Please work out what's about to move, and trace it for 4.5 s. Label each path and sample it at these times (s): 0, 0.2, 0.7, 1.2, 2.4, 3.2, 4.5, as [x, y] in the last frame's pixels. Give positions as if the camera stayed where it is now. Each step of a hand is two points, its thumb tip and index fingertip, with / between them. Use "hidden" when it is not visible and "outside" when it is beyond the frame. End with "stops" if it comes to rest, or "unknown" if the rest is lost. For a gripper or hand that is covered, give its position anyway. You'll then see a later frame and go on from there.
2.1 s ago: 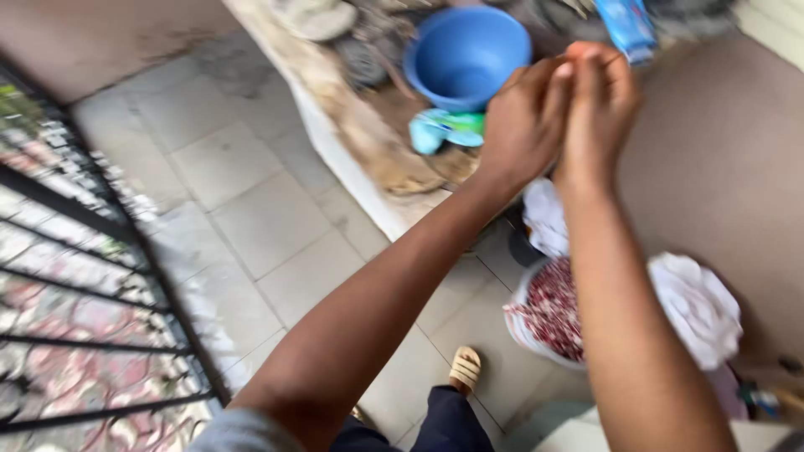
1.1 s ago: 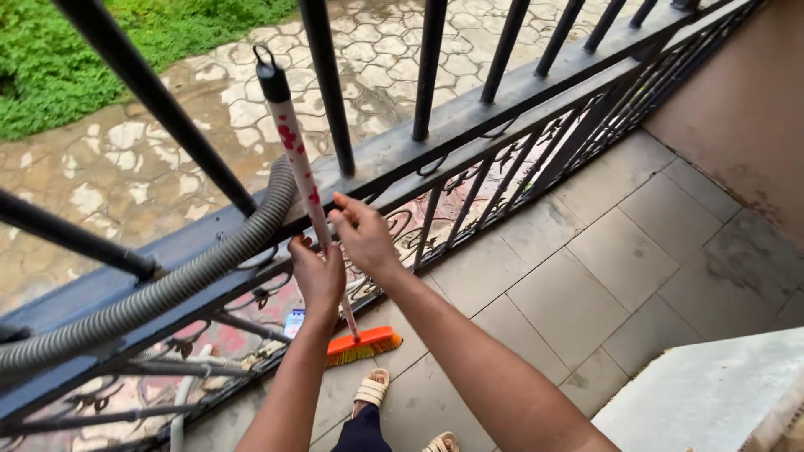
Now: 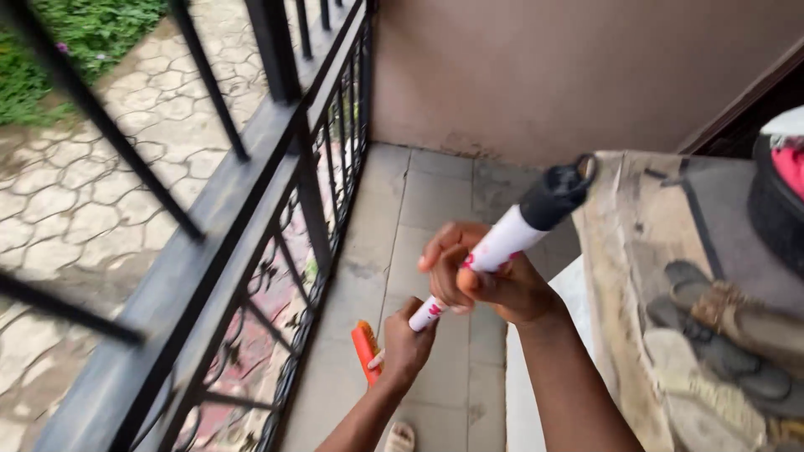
broom with orange head and pink-patterned white handle: [425, 316] [443, 201] [463, 52] outside outside outside [447, 62]
left hand: [442, 313]/[433, 316] [442, 224]/[433, 238] [465, 114]/[462, 119] [433, 63]/[427, 58] [412, 39]/[406, 40] [414, 67]/[400, 63] [411, 139]/[411, 152]
right hand: [475, 281]/[434, 269] [463, 131]/[455, 140] outside outside outside outside outside

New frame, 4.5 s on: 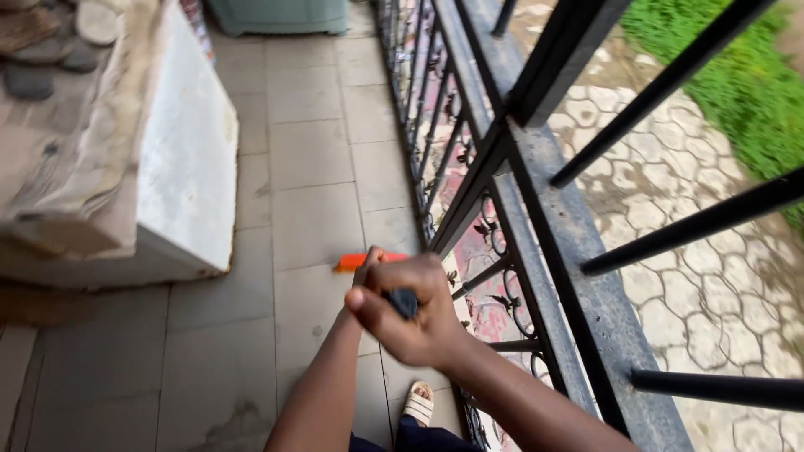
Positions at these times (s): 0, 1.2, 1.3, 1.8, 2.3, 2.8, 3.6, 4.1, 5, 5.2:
broom with orange head and pink-patterned white handle: [379, 266] [80, 398] [106, 357] outside outside outside [68, 330] outside outside [202, 434]
left hand: [400, 280]/[391, 263] [142, 323]/[146, 303] [208, 306]/[206, 312] [76, 357]/[77, 359] [133, 316]/[146, 323] [123, 311]/[125, 309] [200, 323]/[206, 320] outside/[226, 448] outside [286, 401]/[285, 398]
right hand: [351, 293]/[380, 310] outside outside outside outside outside outside outside outside outside

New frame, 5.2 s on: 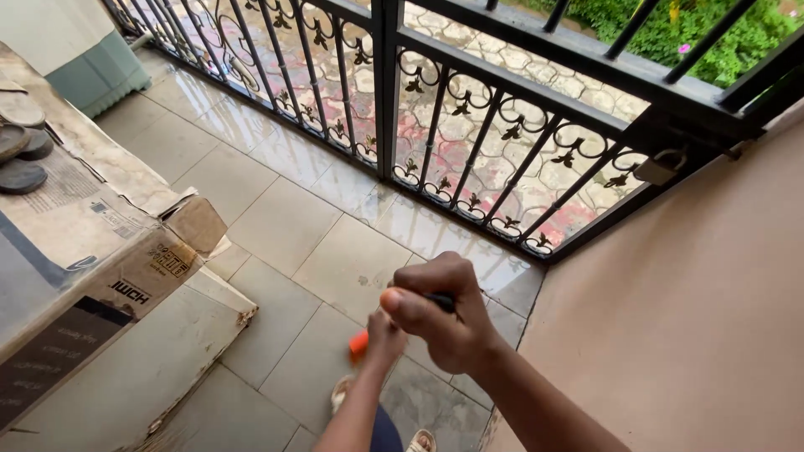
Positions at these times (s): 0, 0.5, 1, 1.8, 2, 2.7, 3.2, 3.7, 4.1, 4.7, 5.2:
broom with orange head and pink-patterned white handle: [394, 320] [293, 231] [206, 230] [154, 147] [146, 177] [90, 136] [85, 179] [99, 218] [76, 203] [114, 187] [66, 115]
left hand: [409, 313]/[405, 315] [324, 243]/[319, 240] [248, 237]/[257, 224] [221, 204]/[223, 199] [206, 217]/[210, 217] [164, 191]/[173, 189] [172, 226]/[174, 230] [173, 251]/[182, 251] [120, 201]/[106, 211] [188, 230]/[195, 235] [140, 152]/[149, 156]
right hand: [391, 294]/[430, 320] [265, 215]/[298, 225] [57, 125]/[121, 154] outside outside outside outside outside outside outside outside

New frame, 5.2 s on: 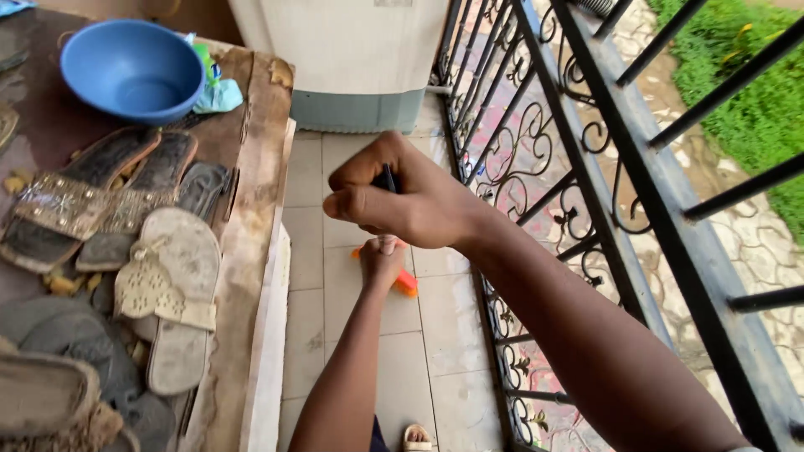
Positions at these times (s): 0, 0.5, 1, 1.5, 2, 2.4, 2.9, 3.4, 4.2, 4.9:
broom with orange head and pink-patterned white handle: [387, 244] [362, 255] [383, 216] [390, 204] [374, 162] [389, 135] [366, 96] [291, 160] [340, 96] [456, 114]
left hand: [400, 243]/[402, 245] [368, 272]/[375, 275] [392, 241]/[395, 242] [388, 233]/[393, 236] [357, 210]/[365, 211] [404, 170]/[405, 169] [368, 165]/[373, 166] [308, 198]/[308, 198] [350, 164]/[348, 164] [468, 161]/[461, 164]
right hand: [335, 203]/[396, 207] [337, 158]/[352, 179] [361, 55]/[400, 100] [366, 85]/[407, 134] [404, 6]/[428, 60] outside/[388, 34] outside [242, 21]/[270, 56] outside outside

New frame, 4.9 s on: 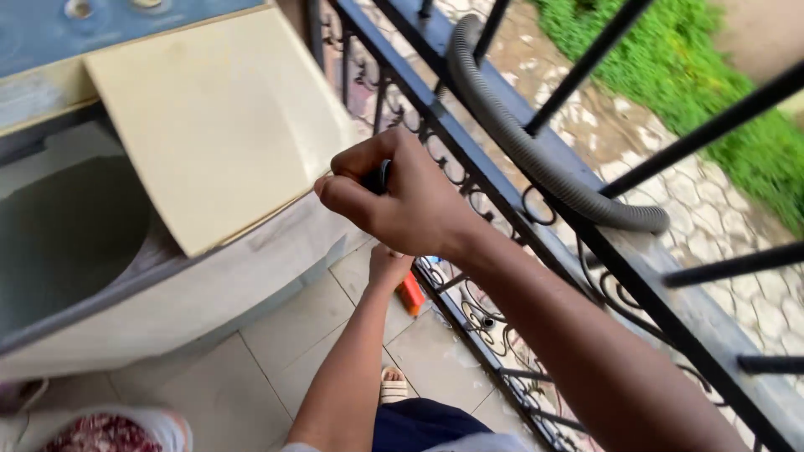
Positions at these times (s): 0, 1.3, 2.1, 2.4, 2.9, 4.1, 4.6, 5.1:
broom with orange head and pink-patterned white handle: [398, 255] [502, 371] [501, 451] [531, 349] [557, 321] [579, 400] [566, 381] [593, 305]
left hand: [415, 248]/[405, 249] [464, 386]/[467, 383] [460, 435]/[462, 432] [503, 342]/[509, 347] [508, 346]/[514, 351] [523, 420]/[514, 407] [519, 396]/[513, 389] [536, 332]/[527, 328]
right hand: [327, 184]/[382, 208] [646, 337]/[606, 393] outside [644, 393]/[602, 429] [765, 275]/[727, 336] outside outside/[758, 435] outside/[756, 280]

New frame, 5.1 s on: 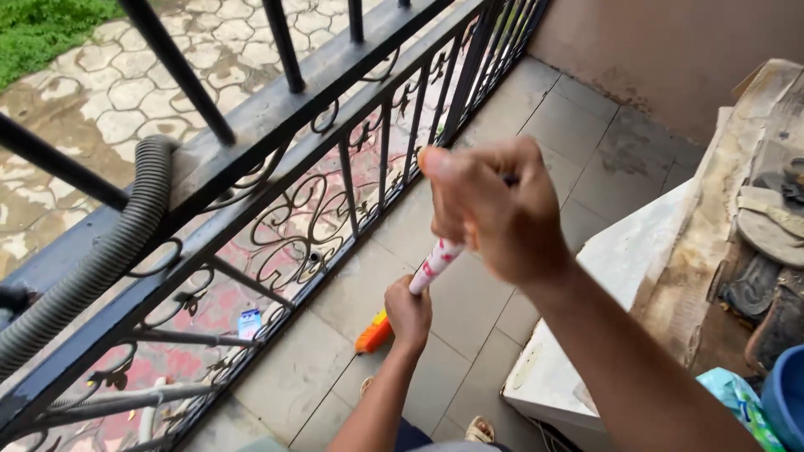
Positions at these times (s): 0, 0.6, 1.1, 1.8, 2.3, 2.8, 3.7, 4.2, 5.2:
broom with orange head and pink-patterned white handle: [423, 277] [366, 255] [355, 250] [337, 241] [355, 239] [346, 236] [355, 265] [317, 296] [402, 310]
left hand: [419, 287]/[416, 295] [385, 263]/[381, 279] [386, 271]/[381, 276] [346, 247]/[344, 249] [369, 258]/[369, 255] [356, 250]/[355, 254] [368, 279]/[365, 283] [329, 295]/[325, 288] [379, 299]/[376, 290]
right hand: [438, 154]/[475, 225] [306, 112]/[340, 175] [244, 50]/[296, 115] [260, 73]/[299, 139] [274, 80]/[305, 139] [311, 120]/[349, 180] [306, 128]/[357, 193] [294, 268]/[342, 308] [487, 268]/[511, 316]

